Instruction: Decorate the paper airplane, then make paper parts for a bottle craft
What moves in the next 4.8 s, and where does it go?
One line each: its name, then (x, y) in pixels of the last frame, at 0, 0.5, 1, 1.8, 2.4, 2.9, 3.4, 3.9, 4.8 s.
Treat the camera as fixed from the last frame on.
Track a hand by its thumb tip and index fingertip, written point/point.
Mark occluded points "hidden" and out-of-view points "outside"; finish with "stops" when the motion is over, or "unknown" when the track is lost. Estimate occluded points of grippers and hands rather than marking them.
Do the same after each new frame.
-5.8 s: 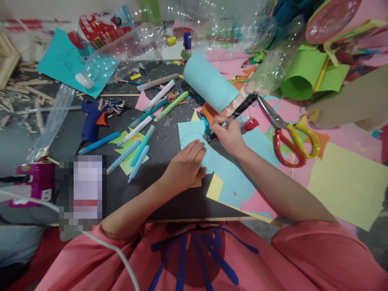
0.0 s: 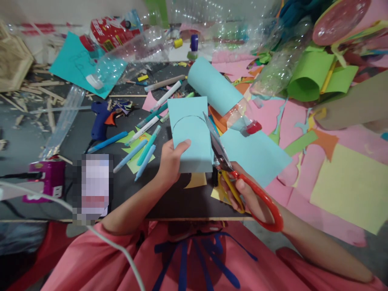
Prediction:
light blue folded paper piece: (191, 134) (191, 134) (197, 140) (197, 139) (195, 139) (203, 125) (198, 129) (195, 129) (190, 130)
red and yellow scissors: (236, 174) (236, 174) (243, 172) (241, 170) (244, 169) (247, 165) (241, 163) (242, 164) (246, 172)
left hand: (192, 140)/(186, 147) (191, 139)/(184, 148) (197, 144)/(193, 149) (196, 141)/(192, 144) (194, 141)/(189, 139) (201, 138)/(207, 138) (193, 137)/(189, 129) (193, 136)/(191, 130) (184, 127)/(180, 128)
right hand: (237, 179)/(214, 171) (235, 179)/(216, 171) (253, 178)/(225, 175) (251, 172)/(228, 176) (252, 177)/(235, 178) (258, 167)/(230, 162) (269, 173)/(227, 177) (260, 170)/(225, 166) (256, 181)/(229, 166)

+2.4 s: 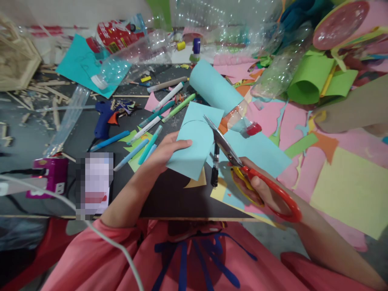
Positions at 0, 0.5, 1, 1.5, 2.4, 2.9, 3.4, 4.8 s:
light blue folded paper piece: (195, 139) (204, 125) (198, 129) (195, 129) (191, 131) (194, 136) (193, 133) (184, 134)
red and yellow scissors: (244, 170) (246, 166) (240, 164) (241, 164) (246, 172) (248, 171) (247, 170) (235, 173)
left hand: (194, 141)/(190, 140) (201, 138)/(207, 138) (194, 137)/(190, 129) (193, 136)/(192, 130) (185, 128)/(181, 128) (188, 133)/(182, 133) (184, 128)/(179, 131) (201, 144)/(198, 161)
right hand: (251, 177)/(234, 178) (257, 167)/(230, 163) (267, 173)/(226, 177) (258, 171)/(225, 166) (255, 181)/(229, 167) (276, 181)/(234, 179) (270, 178)/(236, 178) (262, 184)/(219, 175)

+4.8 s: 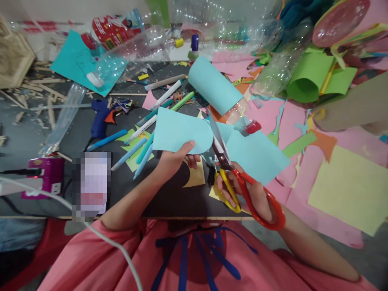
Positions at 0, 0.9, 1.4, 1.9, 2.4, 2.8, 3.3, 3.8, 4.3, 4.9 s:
light blue folded paper piece: (182, 133) (179, 128) (179, 128) (181, 130) (182, 132) (181, 128) (183, 130) (174, 121) (183, 119) (194, 136)
red and yellow scissors: (233, 172) (236, 174) (236, 176) (239, 175) (237, 173) (237, 172) (239, 172) (242, 146) (239, 144) (258, 148)
red-capped bottle wrapped in blue paper: (220, 91) (220, 91) (220, 91) (223, 87) (230, 84) (236, 84) (244, 77) stops
left hand: (199, 143)/(196, 160) (191, 141)/(189, 149) (193, 137)/(189, 146) (198, 144)/(188, 148) (199, 140)/(188, 147) (196, 141)/(188, 146) (195, 140)/(187, 147) (182, 128)/(177, 131) (187, 134)/(181, 136) (190, 145)/(185, 149)
right hand: (261, 183)/(218, 174) (251, 183)/(221, 174) (252, 187)/(218, 172) (260, 187)/(223, 178) (257, 183)/(220, 171) (256, 184)/(223, 174) (245, 184)/(224, 172) (235, 153)/(238, 146) (240, 146)/(239, 136) (216, 122)/(210, 111)

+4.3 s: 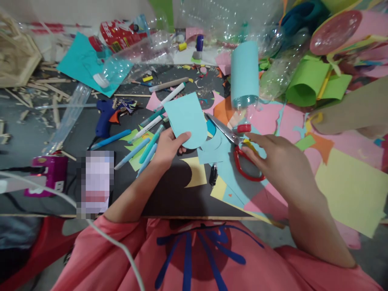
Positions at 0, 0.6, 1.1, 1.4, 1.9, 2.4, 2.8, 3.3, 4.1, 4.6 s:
light blue folded paper piece: (186, 120) (197, 137) (200, 139) (201, 140) (207, 144) (208, 126) (205, 130) (202, 132) (203, 141) (202, 141)
red and yellow scissors: (240, 145) (259, 149) stops
left hand: (190, 135)/(183, 137) (192, 145)/(187, 149) (197, 145)/(189, 152) (199, 144)/(191, 154) (204, 143)/(187, 154) (197, 142)/(190, 136) (198, 144)/(200, 134) (200, 144)/(199, 129) (198, 143)/(198, 137) (197, 141)/(197, 134)
right hand: (241, 147)/(240, 138) (219, 123)/(212, 113) (221, 123)/(213, 119) (218, 126)/(212, 120) (215, 128)/(216, 132) (214, 128)/(218, 118) (212, 130)/(209, 115) (205, 142)/(200, 130) (205, 140)/(202, 134) (205, 140)/(201, 139)

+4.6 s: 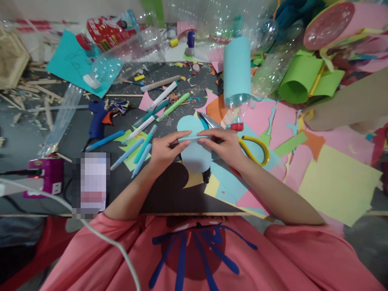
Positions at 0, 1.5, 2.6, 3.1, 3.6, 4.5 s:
light blue folded paper piece: (195, 141) (193, 142) (194, 121) (202, 133) (201, 148) (197, 132)
left hand: (190, 142)/(190, 134) (191, 138)/(189, 140) (185, 135)/(178, 124) (190, 140)/(189, 134) unknown
right hand: (197, 140)/(194, 139) (202, 140)/(199, 143) (204, 134)/(210, 107) (203, 134)/(205, 134) (203, 136)/(200, 137) (203, 135)/(206, 140)

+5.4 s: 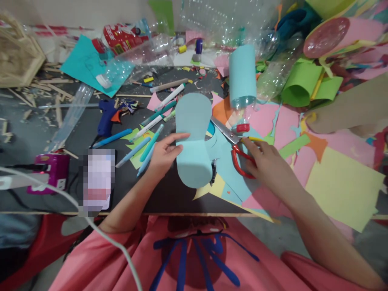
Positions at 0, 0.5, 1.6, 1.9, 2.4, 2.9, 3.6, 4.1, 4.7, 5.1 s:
light blue folded paper piece: (194, 140) (194, 141) (204, 145) (203, 144) (204, 145) (203, 144) (205, 147) (207, 148) stops
red and yellow scissors: (239, 145) (248, 149) (257, 165) (258, 164) (259, 164) (259, 164) (250, 165) (250, 166) (243, 166) (242, 166)
left hand: (186, 146)/(190, 138) (189, 148)/(192, 137) (195, 157)/(201, 137) (194, 157)/(200, 136) (194, 157)/(200, 137) (195, 157)/(200, 137) (199, 162)/(203, 142) (199, 162)/(204, 142) stops
right hand: (248, 158)/(241, 140) (251, 154)/(244, 145) (247, 175)/(247, 163) (246, 174)/(247, 164) (248, 174)/(249, 166) (248, 175)/(249, 165) (244, 178)/(244, 166) (242, 180)/(241, 166) (238, 179)/(238, 167) (234, 179)/(236, 169)

